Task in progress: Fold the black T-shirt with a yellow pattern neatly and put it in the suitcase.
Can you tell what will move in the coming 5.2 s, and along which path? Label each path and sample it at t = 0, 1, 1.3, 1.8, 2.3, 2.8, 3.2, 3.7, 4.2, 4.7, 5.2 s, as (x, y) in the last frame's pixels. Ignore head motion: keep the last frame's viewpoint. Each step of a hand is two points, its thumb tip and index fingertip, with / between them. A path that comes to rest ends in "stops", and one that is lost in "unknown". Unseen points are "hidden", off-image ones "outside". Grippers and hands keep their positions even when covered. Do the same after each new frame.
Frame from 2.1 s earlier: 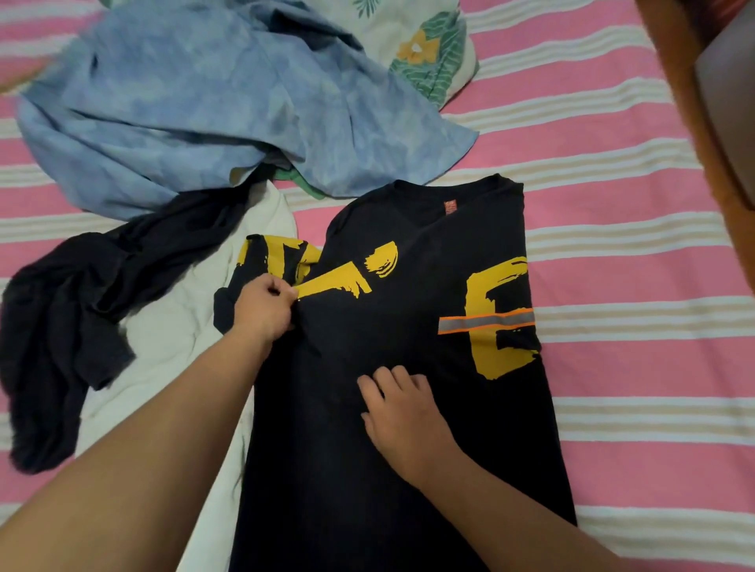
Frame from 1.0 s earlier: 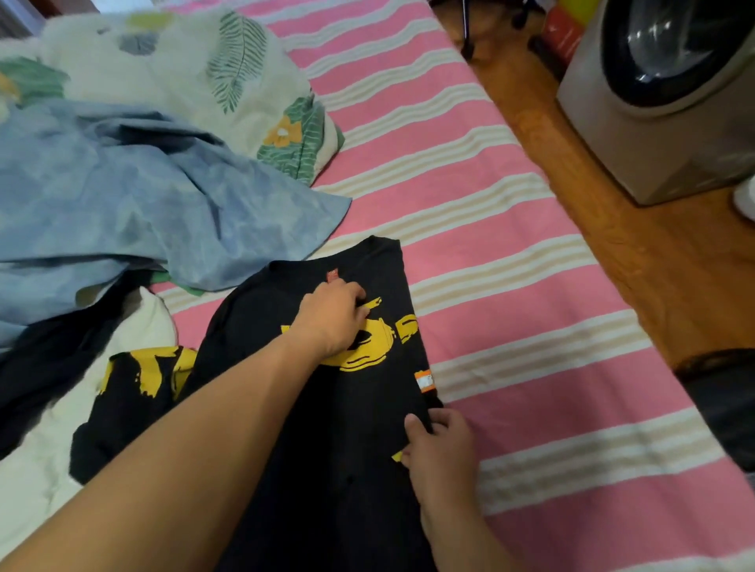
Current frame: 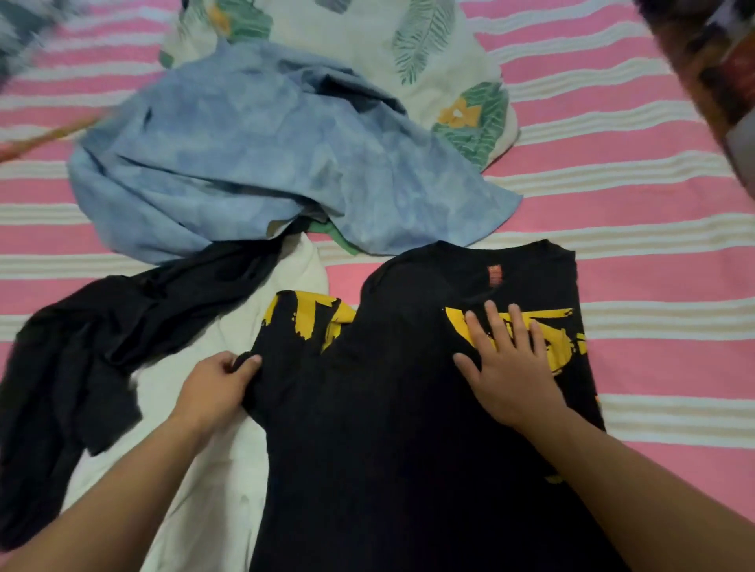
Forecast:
black T-shirt with yellow pattern: (425, 442) (360, 488) (356, 521) (378, 486) (361, 517) outside outside outside outside outside (506, 560)
left hand: (258, 354)/(241, 384) (188, 471)/(185, 462) (196, 484)/(204, 447) (197, 482)/(204, 440) (196, 483)/(210, 453) (225, 529)/(213, 491) outside outside outside outside outside
right hand: (460, 351)/(473, 310) (114, 374)/(116, 346) (157, 380)/(183, 347) (279, 294)/(278, 298) (146, 430)/(173, 390) (266, 339)/(269, 317) (397, 392)/(385, 383) (389, 440)/(347, 390) (407, 443)/(422, 448) (414, 370)/(387, 345) (608, 407)/(592, 394)

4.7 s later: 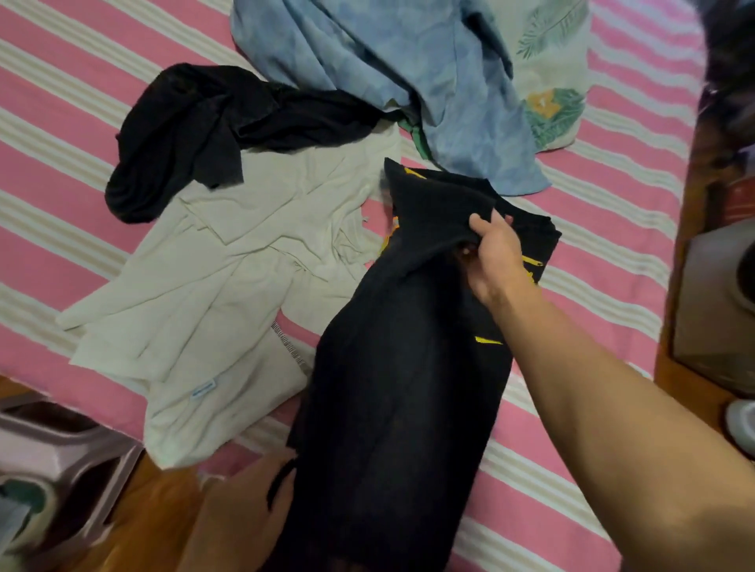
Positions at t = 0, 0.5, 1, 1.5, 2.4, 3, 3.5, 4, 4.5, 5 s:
black T-shirt with yellow pattern: (407, 360) (440, 357) (459, 362) (459, 364) (450, 373) (459, 372) (462, 340) (466, 330) (477, 324) (471, 323)
left hand: (290, 476)/(298, 465) (413, 530)/(404, 530) (434, 564)/(427, 560) outside/(447, 558) (298, 536)/(303, 531) (435, 397)/(427, 404) (475, 251)/(480, 243) (492, 188)/(484, 183) (518, 272)/(520, 247) (529, 239)/(534, 229)
right hand: (469, 218)/(462, 198) (531, 318)/(526, 308) (575, 317)/(570, 299) (568, 345)/(584, 332) outside (546, 433)/(539, 441) (550, 270)/(564, 280) (598, 300)/(596, 310) (591, 304)/(584, 311) (579, 327)/(582, 317)

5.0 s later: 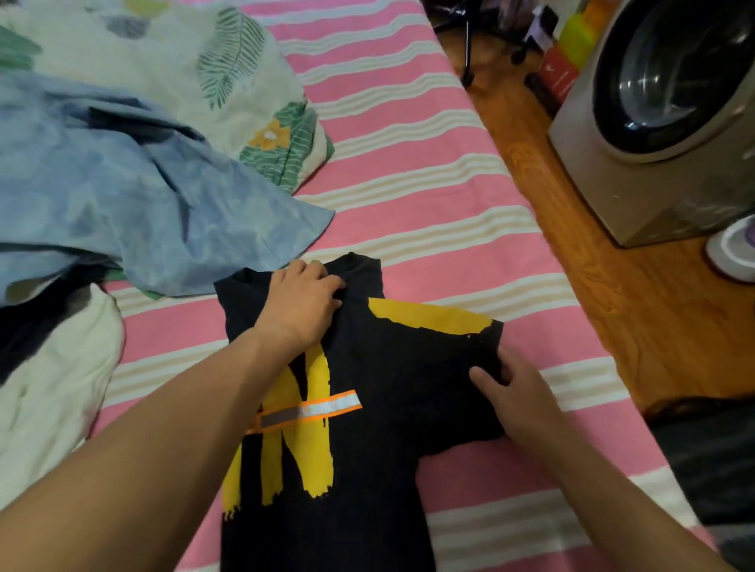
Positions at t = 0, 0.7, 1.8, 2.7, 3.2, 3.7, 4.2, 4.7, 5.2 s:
black T-shirt with yellow pattern: (330, 484) (327, 490) (322, 468) outside outside outside outside outside outside
left hand: (341, 298)/(343, 279) (312, 341)/(296, 302) (243, 317)/(228, 328) outside (222, 555)/(214, 563) (307, 457)/(308, 407) (315, 510)/(308, 446) outside outside
right hand: (472, 366)/(468, 347) (475, 382)/(475, 342) (367, 303)/(378, 275) (440, 533)/(397, 522) (416, 505)/(430, 509) (342, 453)/(346, 396) (337, 524)/(335, 455) outside outside

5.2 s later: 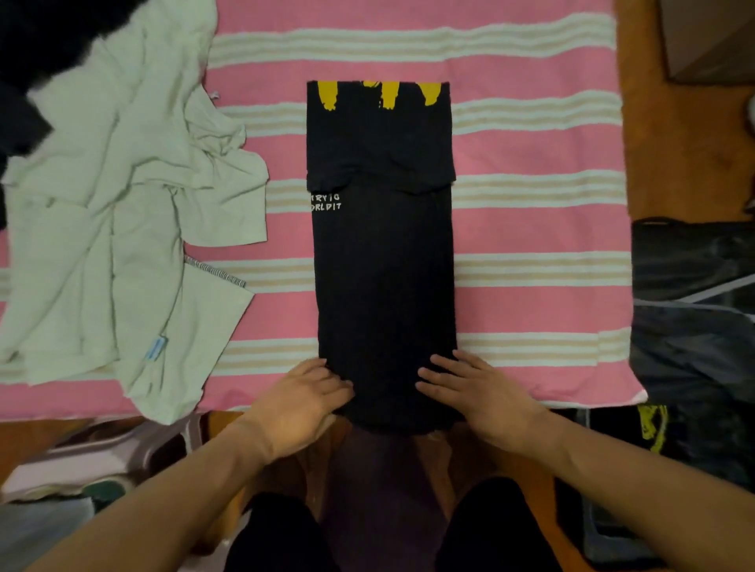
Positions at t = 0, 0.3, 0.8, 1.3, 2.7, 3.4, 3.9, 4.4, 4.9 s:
black T-shirt with yellow pattern: (383, 254) (386, 257) (386, 243) (389, 241) (395, 287) (387, 267) (395, 276) (394, 375) outside
left hand: (328, 421)/(345, 404) (343, 350)/(362, 333) (326, 296)/(326, 300) (340, 328)/(334, 336) (320, 301)/(346, 287) (390, 278)/(391, 237) (345, 281)/(326, 246) (338, 349)/(348, 301) (620, 503)/(650, 505)
right hand: (458, 417)/(424, 386) (450, 359)/(437, 351) (451, 275)/(449, 280) (436, 256)/(435, 246) (454, 308)/(438, 300) (397, 286)/(399, 245) (427, 267)/(440, 227) (433, 353)/(448, 315) outside

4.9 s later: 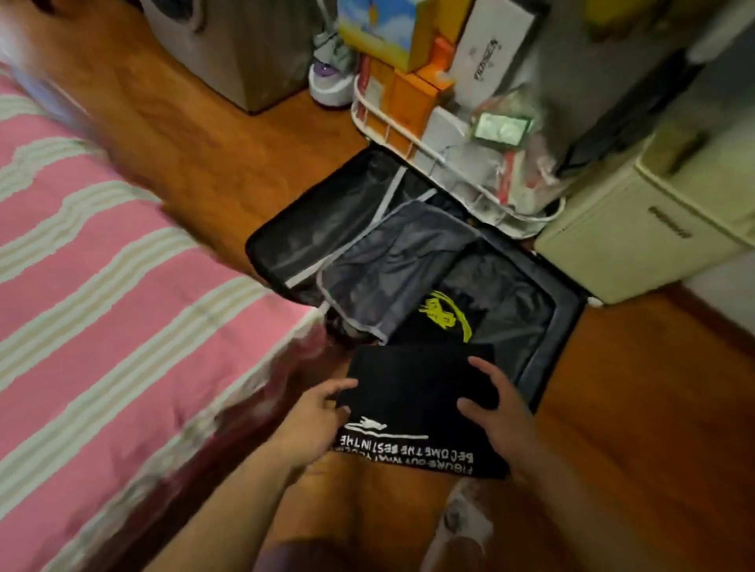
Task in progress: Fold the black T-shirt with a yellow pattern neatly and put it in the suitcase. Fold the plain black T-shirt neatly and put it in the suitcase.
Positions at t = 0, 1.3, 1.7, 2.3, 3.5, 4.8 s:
black T-shirt with yellow pattern: (419, 409) (465, 317) (472, 316) (474, 315) (478, 307) hidden
left hand: (344, 414)/(361, 390) (401, 344)/(402, 315) (401, 345)/(401, 315) (403, 344)/(403, 315) (331, 393)/(326, 397) unknown
right hand: (456, 400)/(463, 358) (467, 328)/(479, 310) (431, 315)/(435, 301) (432, 310)/(435, 292) (392, 334)/(389, 334) unknown

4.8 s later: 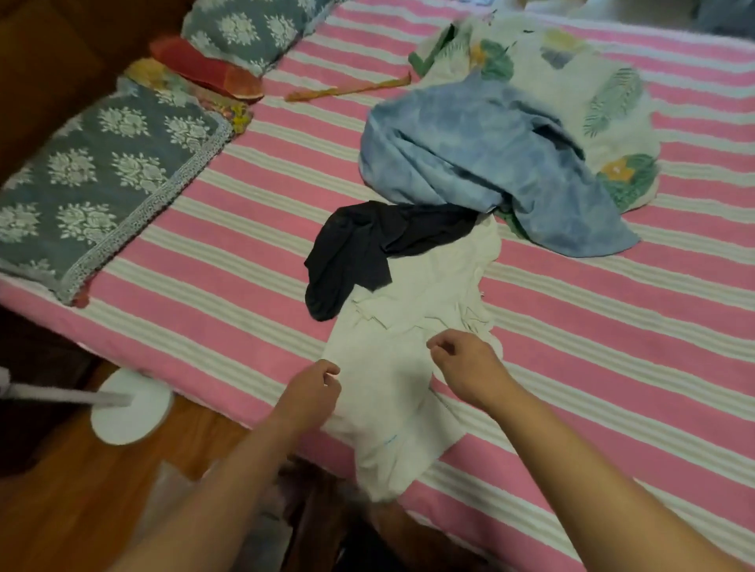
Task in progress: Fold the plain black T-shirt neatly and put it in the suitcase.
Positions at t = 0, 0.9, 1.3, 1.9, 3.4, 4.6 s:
plain black T-shirt: (368, 242) (378, 229) (715, 385) outside outside outside
left hand: (332, 382)/(336, 372) (380, 256)/(399, 268) unknown
right hand: (437, 346)/(426, 348) (441, 372)/(439, 348) (715, 378)/outside outside outside outside

